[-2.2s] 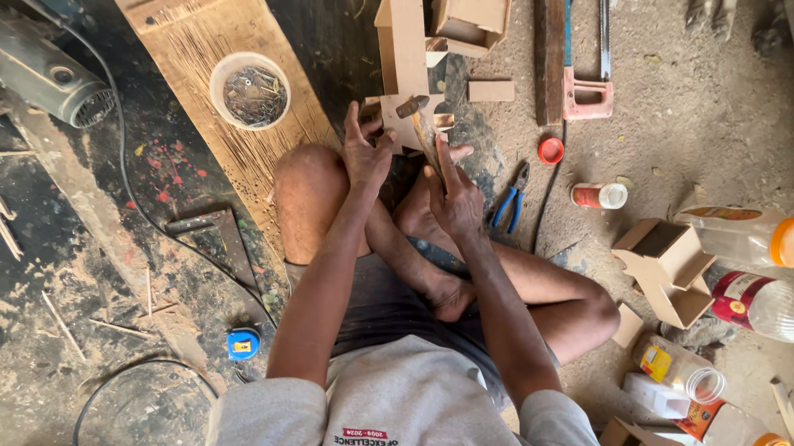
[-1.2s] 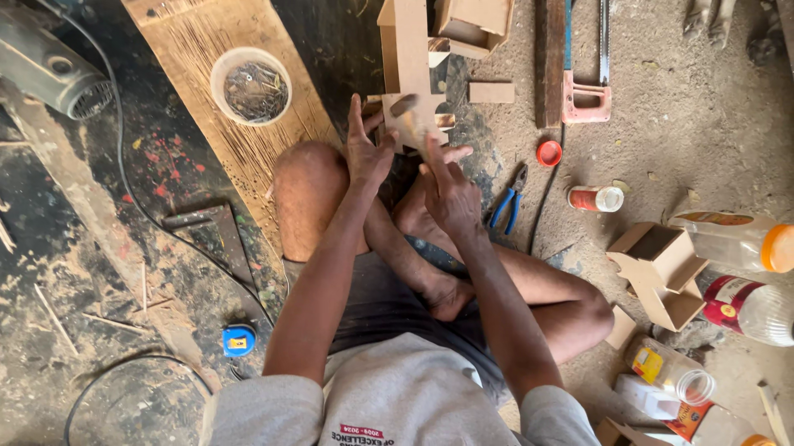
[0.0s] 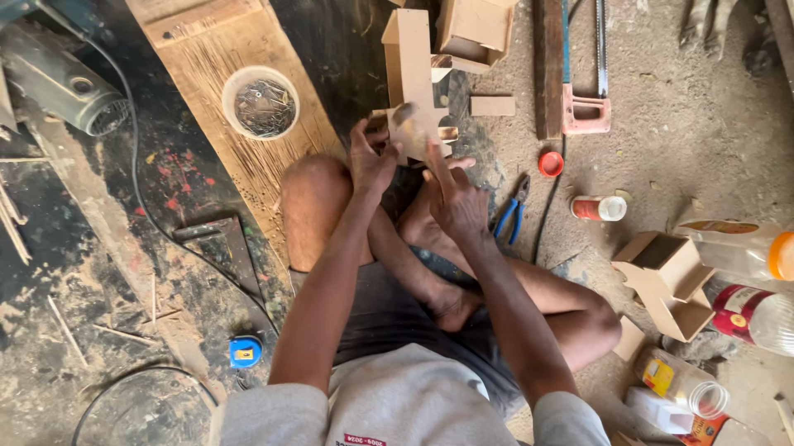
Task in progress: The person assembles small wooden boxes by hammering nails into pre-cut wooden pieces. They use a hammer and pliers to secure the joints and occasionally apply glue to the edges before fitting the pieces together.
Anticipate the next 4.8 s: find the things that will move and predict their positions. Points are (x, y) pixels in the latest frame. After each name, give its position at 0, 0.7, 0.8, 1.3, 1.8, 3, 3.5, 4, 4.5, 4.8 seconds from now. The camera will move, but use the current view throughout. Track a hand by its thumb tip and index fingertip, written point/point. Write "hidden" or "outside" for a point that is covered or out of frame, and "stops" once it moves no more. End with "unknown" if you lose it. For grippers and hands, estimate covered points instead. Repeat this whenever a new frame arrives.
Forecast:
small hammer with wooden handle: (418, 139) (502, 200) (498, 207) stops
truck-shaped wooden box: (411, 87) (412, 95) (413, 95) (419, 109) (581, 79) (537, 49) stops
truck-shaped wooden box with two compartments: (666, 284) (666, 284) (666, 284) (666, 284) (666, 284) (670, 291) (703, 299) (519, 153) (429, 127) (433, 106)
small flat wooden panel: (680, 264) (680, 264) (680, 264) (680, 264) (680, 264) (678, 274) (691, 291) (498, 198) (426, 164) (429, 147)
left hand: (398, 141)/(364, 114) (414, 171)/(364, 106) (414, 161)/(367, 102) (430, 180)/(427, 120) (552, 143)/(615, 96) (456, 188)/(468, 154) (424, 204)/(427, 178) (388, 202)/(371, 182) (386, 189)/(369, 167) (388, 182)/(373, 158)
right hand: (429, 178)/(435, 145) (498, 216)/(500, 213) (498, 220)/(498, 220) (499, 222)/(495, 222) (506, 217)/(503, 212) (678, 304)/(648, 295) (693, 319)/(682, 306) (542, 191)/(533, 192) (454, 144)/(447, 150) (457, 120)/(449, 129)

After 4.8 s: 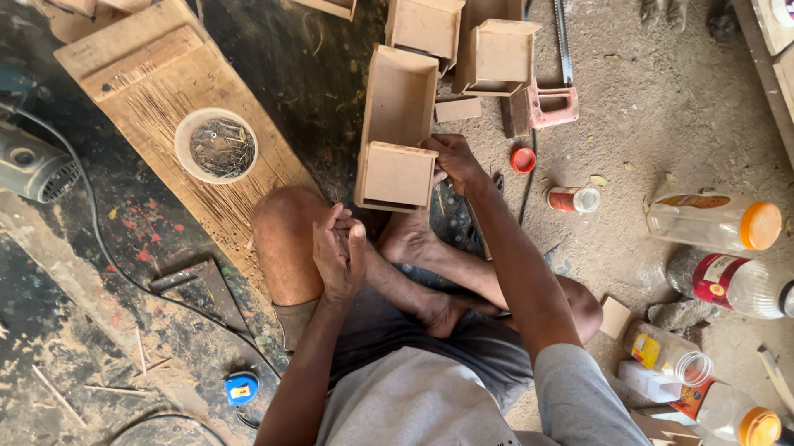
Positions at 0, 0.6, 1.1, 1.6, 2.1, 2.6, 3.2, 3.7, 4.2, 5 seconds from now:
truck-shaped wooden box with two compartments: (398, 129) (387, 86) (387, 115) (383, 128) stops
small flat wooden panel: (398, 176) (377, 134) (379, 160) (378, 169) (378, 169) (378, 169) (378, 169) (378, 169) (384, 163) (390, 199)
left hand: (358, 227)/(340, 205) (365, 221)/(345, 200) (370, 225)/(352, 204) (380, 233)/(357, 210) (394, 234)/(369, 211) (394, 232)/(369, 210) (393, 233)/(369, 211) (389, 225)/(361, 203) (390, 176)/(387, 174) (390, 198)/(387, 193)
right hand: (423, 141)/(417, 151) (406, 98)/(399, 107) (413, 130)/(411, 127) (557, 206)/(593, 197) (552, 212)/(579, 198) (551, 214)/(579, 199) (574, 215)/(593, 205) (571, 222)/(594, 207) (431, 158)/(457, 121) (406, 138)/(436, 96)

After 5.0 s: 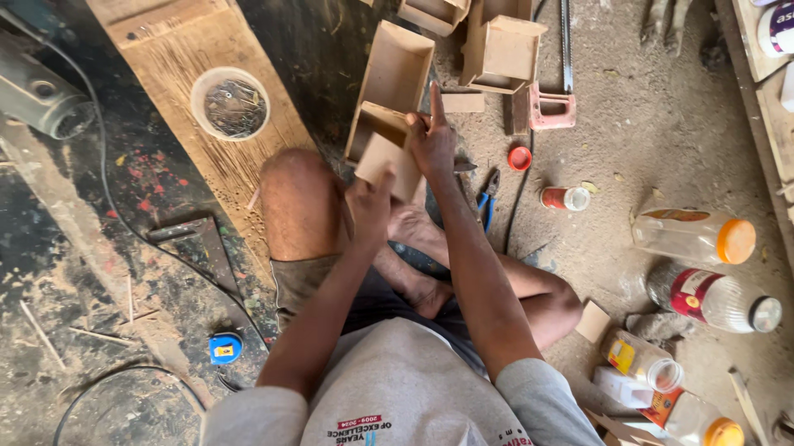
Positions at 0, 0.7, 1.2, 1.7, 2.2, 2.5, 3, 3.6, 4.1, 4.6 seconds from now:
small flat wooden panel: (388, 167) (412, 220) (422, 243) (422, 246) (423, 246) (424, 245) (425, 246) (420, 243) (410, 255) (411, 260)
left hand: (388, 165)/(387, 162) (397, 232)/(407, 208) (409, 253)/(419, 233) (411, 255)/(420, 235) (412, 255)/(422, 235) (411, 256)/(421, 235) (414, 256)/(425, 236) (409, 256)/(417, 234) (399, 267)/(401, 249) (407, 268)/(405, 252)
right hand: (409, 112)/(441, 75) (412, 267)/(434, 235) (408, 288)/(423, 257) (422, 272)/(449, 239) (433, 255)/(456, 227) (434, 256)/(465, 222) (422, 270)/(457, 223) (391, 341)/(407, 267) (399, 333)/(462, 252) (387, 324)/(449, 256)

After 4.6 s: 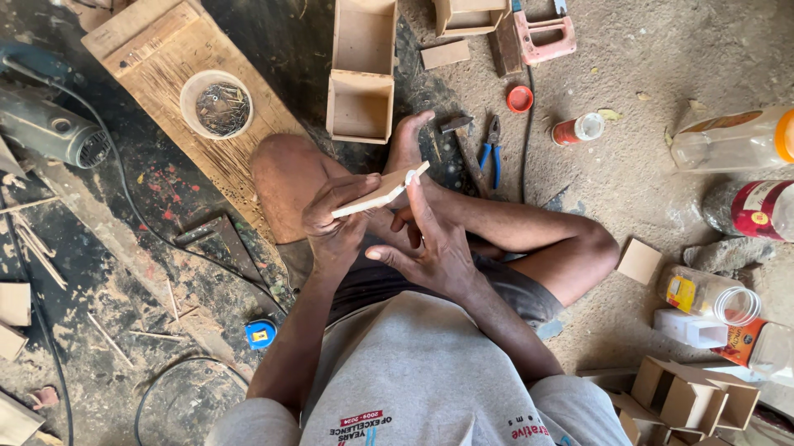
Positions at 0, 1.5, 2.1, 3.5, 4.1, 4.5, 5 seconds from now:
right hand: (372, 259)/(416, 175) (404, 213)/(434, 170) (396, 225)/(433, 167) (377, 254)/(429, 174) (373, 264)/(429, 176) (363, 298)/(400, 191) (349, 286)/(379, 204)

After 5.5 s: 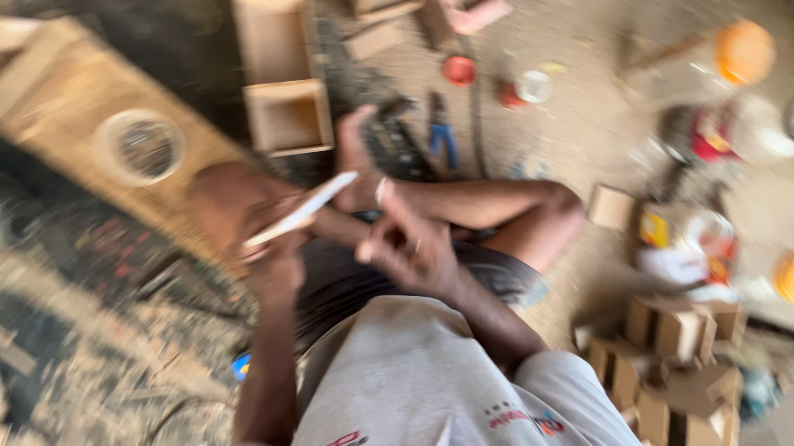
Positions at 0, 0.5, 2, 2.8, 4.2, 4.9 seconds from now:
small flat wooden panel: (301, 211) (303, 197) (310, 188) (325, 215) (320, 234) (318, 236)
left hand: (296, 219)/(290, 207) (305, 209)/(294, 196) (317, 196)/(308, 179) (316, 228)/(316, 203) (312, 243)/(311, 225) (315, 246)/(311, 226)
right hand: (373, 246)/(392, 187) (515, 110)/(540, 86) (520, 104)/(539, 86) (364, 290)/(389, 219) (371, 293)/(386, 212) (385, 298)/(384, 204)

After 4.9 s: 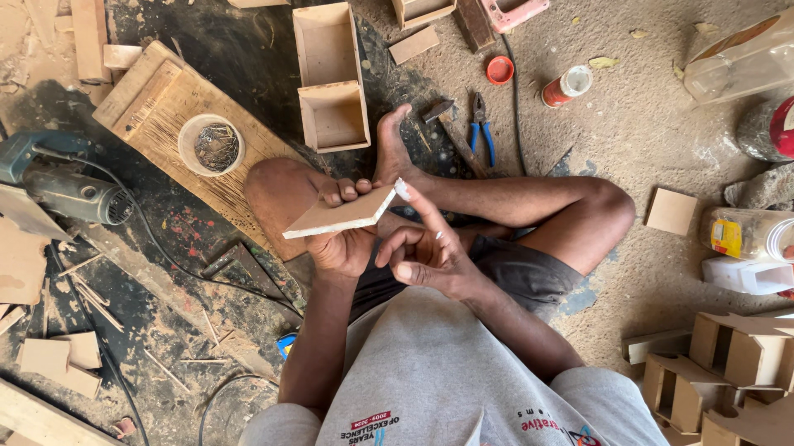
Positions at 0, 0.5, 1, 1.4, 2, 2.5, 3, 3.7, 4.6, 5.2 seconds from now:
small flat wooden panel: (341, 212) (338, 215) (339, 213) (341, 211) (345, 211) (339, 213) (322, 200) (330, 152) (332, 105) (328, 101)
left hand: (337, 220)/(335, 202) (331, 220)/(331, 204) (336, 219)/(332, 204) (343, 216)/(335, 202) (346, 217)/(337, 203) (338, 224)/(330, 205) (330, 204)/(320, 190) (338, 170)/(327, 152) (333, 119)/(331, 111) (327, 113)/(327, 105)
right hand: (398, 270)/(402, 183) (375, 269)/(398, 192) (371, 266)/(401, 190) (372, 281)/(406, 188) (363, 308)/(389, 212) (419, 233)/(450, 173) (560, 88)/(582, 67) (559, 81)/(608, 54) (377, 86)/(392, 47) (358, 79)/(375, 39)

